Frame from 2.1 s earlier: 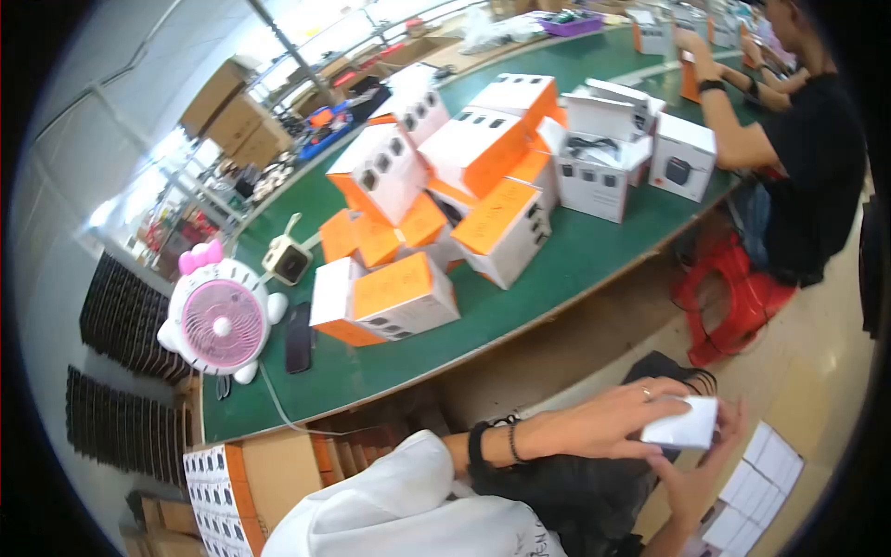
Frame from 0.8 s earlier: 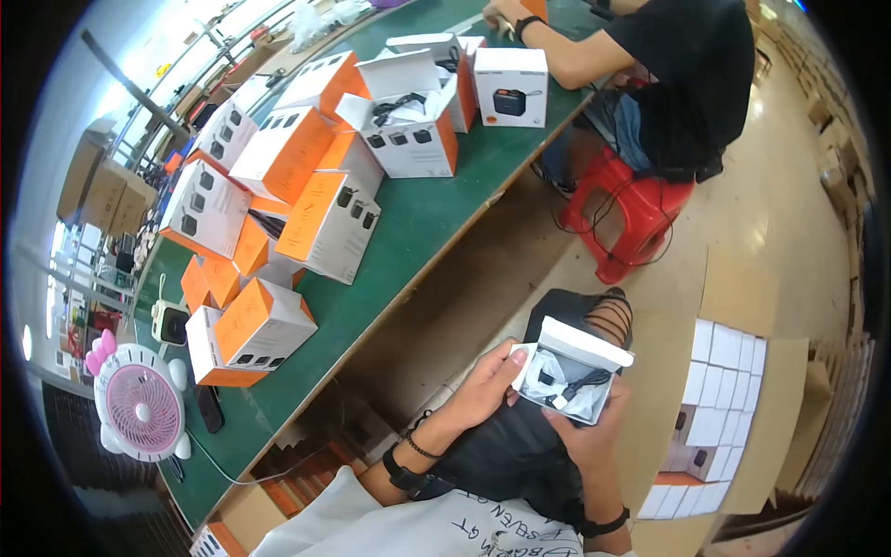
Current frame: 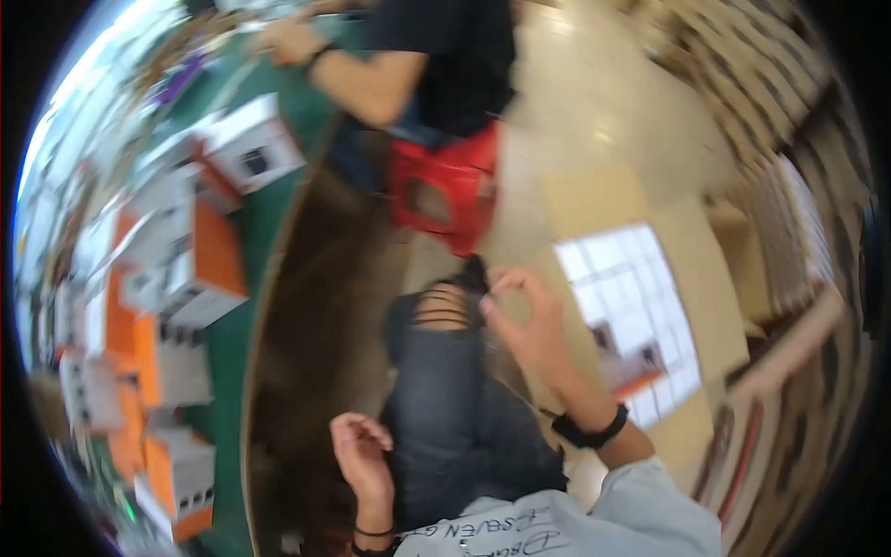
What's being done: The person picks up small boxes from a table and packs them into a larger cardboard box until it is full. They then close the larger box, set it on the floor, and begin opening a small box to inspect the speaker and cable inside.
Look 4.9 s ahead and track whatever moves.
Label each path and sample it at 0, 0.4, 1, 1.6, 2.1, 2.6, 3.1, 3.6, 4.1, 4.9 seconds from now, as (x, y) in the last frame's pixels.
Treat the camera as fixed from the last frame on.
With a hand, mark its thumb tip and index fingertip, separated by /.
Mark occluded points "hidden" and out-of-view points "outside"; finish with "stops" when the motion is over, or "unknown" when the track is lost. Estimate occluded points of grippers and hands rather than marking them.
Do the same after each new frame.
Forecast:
small white and orange speaker box: hidden (622, 330) (497, 379) (437, 391) (422, 380) (419, 384) (425, 391) (427, 371) (241, 173) (241, 173)
left hand: (340, 425)/(361, 420) (382, 406)/(397, 404) (549, 449)/(484, 359) (432, 424)/(433, 355) (385, 361)/(350, 325) (371, 398)/(377, 381) (373, 405)/(379, 393) (353, 379)/(377, 361) (305, 419)/(325, 392) (390, 400)/(399, 378)
right hand: (490, 306)/(502, 288) (600, 348)/(630, 318) (476, 444)/(538, 369) (442, 421)/(440, 348) (443, 428)/(429, 388) (467, 424)/(431, 394) (446, 424)/(410, 397) (448, 420)/(484, 367) (281, 229)/(293, 140) (621, 349)/(644, 331)

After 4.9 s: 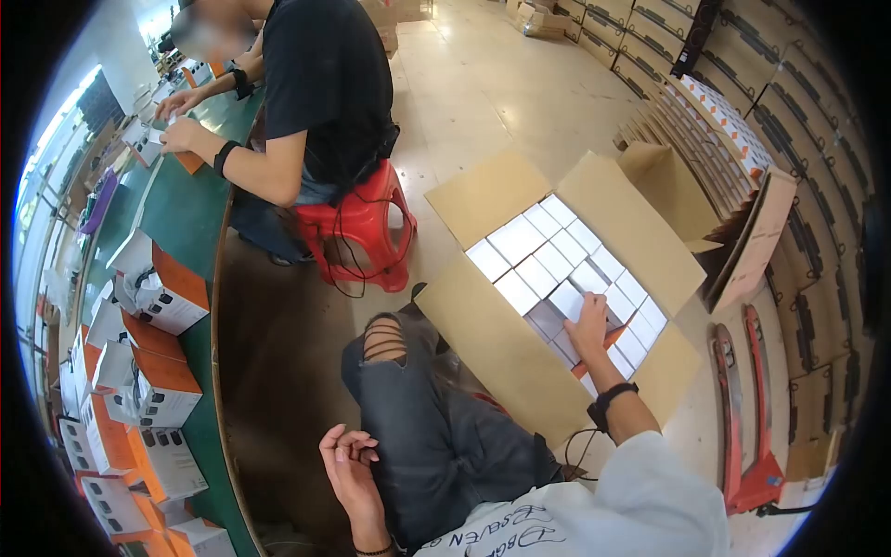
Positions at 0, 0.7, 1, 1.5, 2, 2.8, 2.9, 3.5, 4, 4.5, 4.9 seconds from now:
small white and orange speaker box: (572, 304) (368, 443) (365, 439) (340, 429) (336, 432) (163, 301) stops
small white and orange speaker box: hidden hidden hidden hidden hidden hidden hidden (560, 298) (544, 296) (534, 309) (510, 309)
left hand: (337, 447)/(342, 426) (390, 476)/(346, 408) (371, 470)/(342, 413) (286, 404)/(273, 396) (312, 459)/(269, 429) (249, 468)/(250, 432) (257, 472)/(259, 436) (333, 440)/(344, 420) (351, 448)/(359, 430) (358, 466)/(352, 445) unknown
right hand: (568, 323)/(584, 298) (385, 454)/(354, 390) (390, 447)/(355, 388) (389, 454)/(362, 427) (382, 456)/(355, 438) (181, 318)/(188, 283) (188, 319)/(184, 286) (544, 306)/(557, 281) (550, 320)/(531, 302) (533, 331)/(522, 303) (514, 305)/(528, 244)

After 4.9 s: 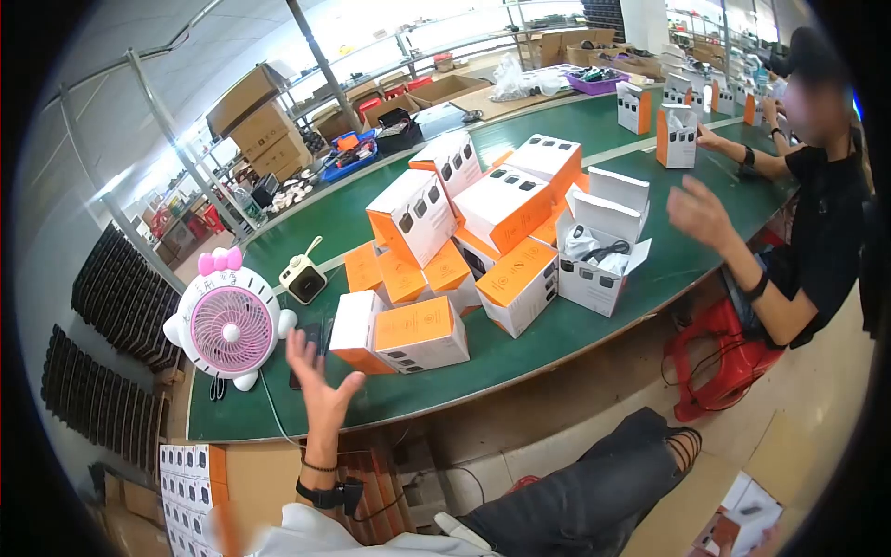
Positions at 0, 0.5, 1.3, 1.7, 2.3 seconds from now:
small white and orange speaker box: (721, 533) (624, 492) (630, 467) (637, 456) (670, 399)
left hand: (357, 371)/(296, 331) (620, 510)/(641, 450) (641, 426)/(668, 397) (625, 463)/(625, 416) (487, 419)/(493, 391)
right hand: (725, 535)/(768, 520) (583, 497)/(670, 481) (602, 495)/(653, 464) (618, 489)/(635, 467) (653, 442)/(699, 440)

